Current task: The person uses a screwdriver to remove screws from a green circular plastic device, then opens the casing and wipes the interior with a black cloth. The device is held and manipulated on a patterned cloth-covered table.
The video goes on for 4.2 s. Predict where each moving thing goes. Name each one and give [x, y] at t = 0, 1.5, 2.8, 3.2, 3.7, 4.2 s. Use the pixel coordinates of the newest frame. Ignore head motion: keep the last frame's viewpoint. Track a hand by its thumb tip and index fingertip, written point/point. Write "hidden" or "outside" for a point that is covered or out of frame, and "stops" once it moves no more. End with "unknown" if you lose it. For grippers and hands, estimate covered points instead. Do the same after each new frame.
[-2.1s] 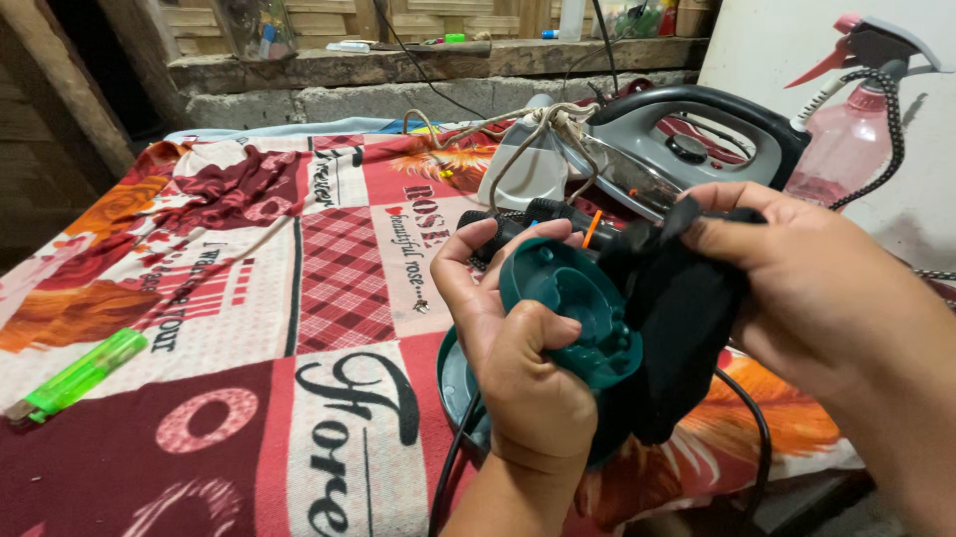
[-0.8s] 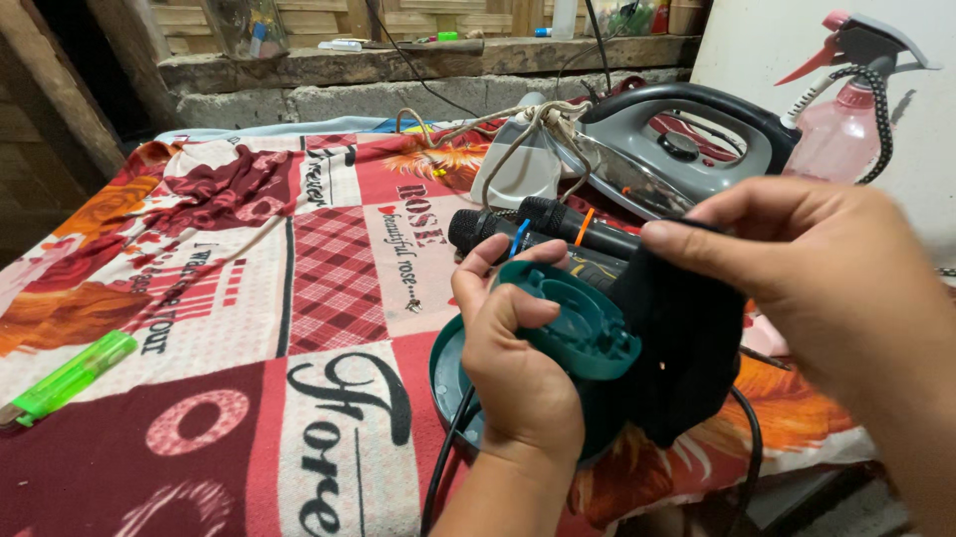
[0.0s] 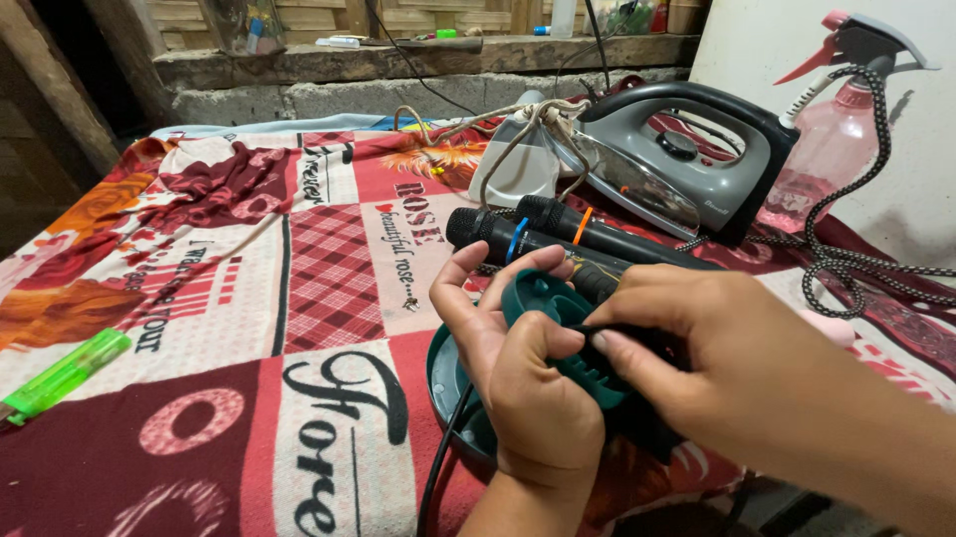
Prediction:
small green round plastic cover: [565, 325] [547, 316] [573, 311] [602, 319] [593, 326] [584, 321]
black cloth: [645, 391] [657, 431] [673, 401] [692, 387] [668, 423] [671, 426]
left hand: [568, 336]/[556, 295] [491, 260]/[548, 245] [492, 252]/[571, 228] [525, 253]/[575, 238] [545, 243]/[588, 256] [544, 237]/[580, 255]
right hand: [615, 358]/[614, 344] [607, 375]/[589, 358] [646, 328]/[639, 298] [688, 282]/[666, 288] [634, 340]/[610, 320] [617, 345]/[599, 344]

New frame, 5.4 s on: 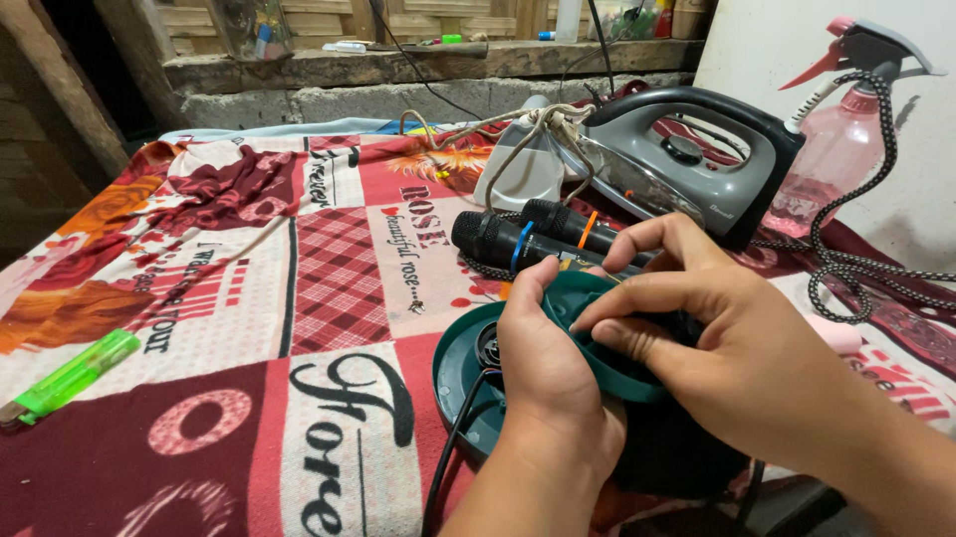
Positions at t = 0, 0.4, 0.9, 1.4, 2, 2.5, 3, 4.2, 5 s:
small green round plastic cover: [605, 336] [639, 333] [623, 338] [652, 365] [690, 348] [711, 370] [697, 374] [708, 390] [672, 364]
black cloth: [675, 433] [722, 401] [708, 399] [717, 443] [750, 425] [774, 407] [768, 418] [778, 432] [784, 407]
left hand: [544, 257]/[600, 260] [585, 247]/[648, 253] [572, 253]/[630, 255] [587, 266]/[626, 274] [630, 261]/[688, 273] [646, 271]/[703, 303] [660, 273]/[717, 295] [647, 286]/[718, 303] [601, 275]/[676, 281]
right hand: [616, 340]/[599, 330] [646, 247]/[638, 231] [662, 312]/[629, 274] [663, 336]/[634, 304] [697, 312]/[679, 285] [689, 292]/[691, 267] [687, 303]/[674, 284] [709, 341]/[676, 335] [737, 316]/[714, 306]

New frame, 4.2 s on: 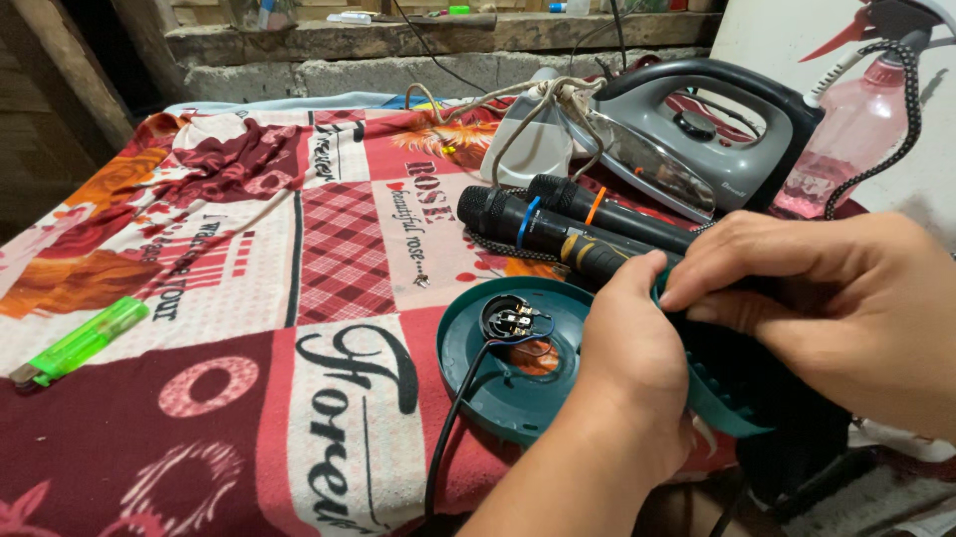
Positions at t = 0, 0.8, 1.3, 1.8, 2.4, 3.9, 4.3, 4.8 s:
small green round plastic cover: [713, 365] [678, 338] [641, 341] [633, 336] [621, 318] [629, 292] [629, 295] [587, 292]
black cloth: [784, 406] [790, 383] [749, 419] [710, 411] [691, 409] [763, 309] [729, 358] [690, 442]
left hand: [655, 260]/[727, 278] [608, 248]/[685, 253] [556, 256]/[632, 261] [579, 241]/[649, 246] [570, 222]/[629, 242] [538, 221]/[641, 220] [537, 228]/[621, 221] [511, 234]/[590, 241]
right hand: [717, 315]/[683, 309] [746, 291]/[722, 281] [723, 363]/[708, 337] [685, 348]/[658, 322] [652, 347]/[636, 341] [801, 160]/[754, 166] [703, 284]/[685, 254] [654, 388]/[639, 339]

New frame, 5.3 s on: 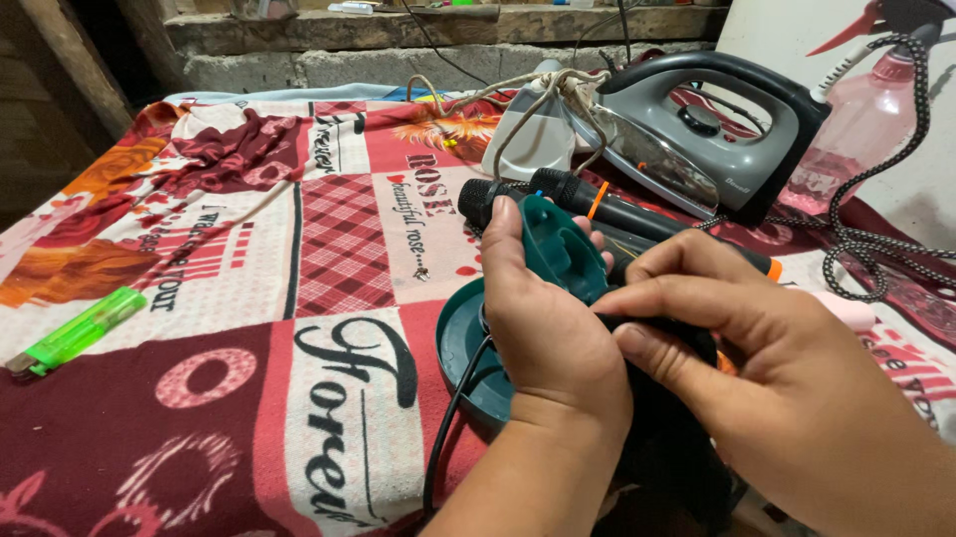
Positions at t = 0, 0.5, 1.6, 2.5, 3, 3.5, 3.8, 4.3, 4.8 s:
small green round plastic cover: [568, 261] [577, 259] [587, 263] [585, 268] [597, 286] [645, 315] [667, 336] [678, 343] [683, 354]
black cloth: [669, 425] [668, 436] [658, 410] [678, 458] [673, 399] [788, 279] [732, 299] [726, 303] [694, 279]
left hand: [488, 206]/[553, 215] [506, 215]/[560, 199] [518, 219]/[590, 207] [537, 249]/[571, 198] [524, 223]/[601, 209] [589, 239]/[713, 262] [626, 253]/[737, 322] [598, 249]/[720, 319] [634, 265]/[724, 276]
right hand: [636, 357]/[614, 322] [630, 350]/[609, 335] [630, 335]/[619, 314] [633, 331]/[639, 321] [630, 270]/[617, 256] [734, 177]/[702, 179] [657, 276]/[625, 270] [670, 293]/[642, 292] [648, 312]/[636, 237]

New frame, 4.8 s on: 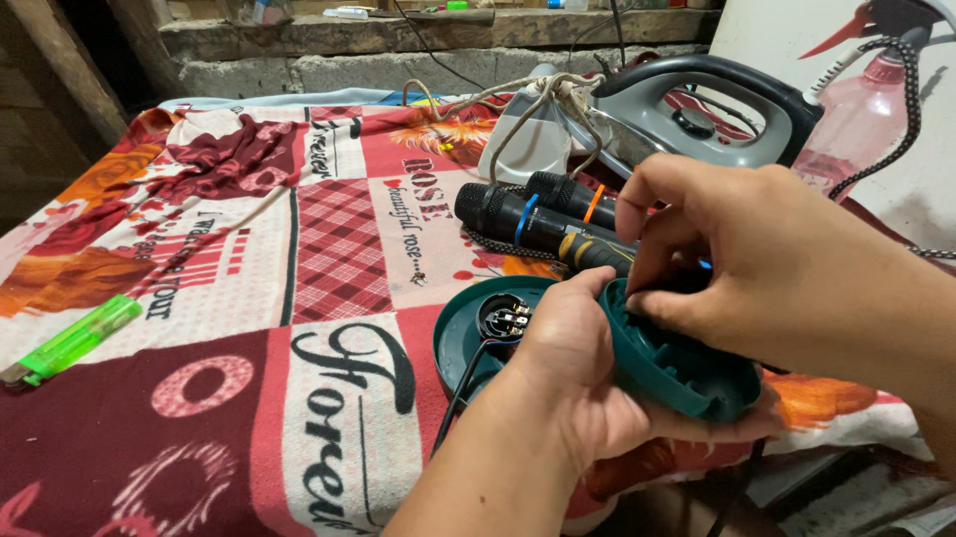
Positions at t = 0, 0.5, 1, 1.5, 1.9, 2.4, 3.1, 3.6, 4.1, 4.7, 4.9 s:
small green round plastic cover: [680, 355] [658, 338] [672, 330] [675, 330] [661, 344] [670, 345] [672, 358] [677, 370] [680, 368] [667, 347] [660, 308]
black cloth: [690, 280] [686, 281] [747, 313] [745, 327] [688, 290] [688, 287] [744, 382] [754, 393] [697, 300] [695, 305] [767, 307]
left hand: [630, 267]/[720, 277] [610, 256]/[700, 261] [610, 242]/[732, 269] [623, 252]/[744, 268] [633, 254]/[731, 279] [637, 261]/[743, 294] [652, 266]/[737, 316] [654, 274]/[732, 304] [657, 267]/[736, 292] [630, 260]/[723, 275] [606, 239]/[727, 250]
right hand: [645, 313]/[632, 239] [638, 302]/[640, 223] [680, 255]/[672, 205] [665, 239]/[669, 184] [634, 306]/[619, 225] [644, 299]/[626, 270] [621, 302]/[612, 291] [618, 309]/[621, 292] [638, 328]/[631, 308] [647, 346]/[641, 332] [705, 254]/[693, 251]

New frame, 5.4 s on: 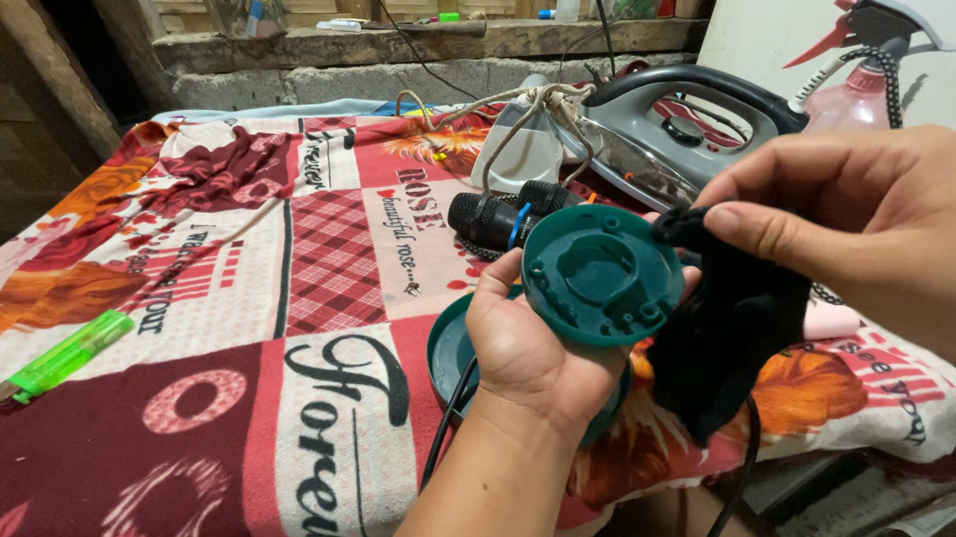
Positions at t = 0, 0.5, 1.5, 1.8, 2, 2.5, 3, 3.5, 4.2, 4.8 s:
small green round plastic cover: [602, 276] [577, 273] [566, 275] [565, 282] [566, 266] [586, 288] [595, 289] [586, 276] [602, 299] [601, 311]
black cloth: [724, 321] [658, 411] [643, 422] [655, 429] [690, 348] [672, 386] [681, 383] [695, 320] [685, 368] [683, 377]
left hand: [519, 246]/[619, 203] [508, 222]/[573, 214] [494, 236]/[544, 216] [486, 245]/[541, 220] [482, 228]/[569, 203] [510, 233]/[562, 219] [530, 227]/[587, 224] [519, 220]/[584, 216] [519, 253]/[562, 234] [530, 247]/[581, 225]
right hand: [713, 222]/[690, 218] [617, 353]/[617, 324] [577, 357]/[577, 334] [609, 353]/[611, 351] [680, 244]/[671, 238] [656, 301]/[648, 293] [650, 303]/[644, 278] [693, 216]/[672, 224] [625, 257]/[621, 260] [594, 260]/[591, 246]

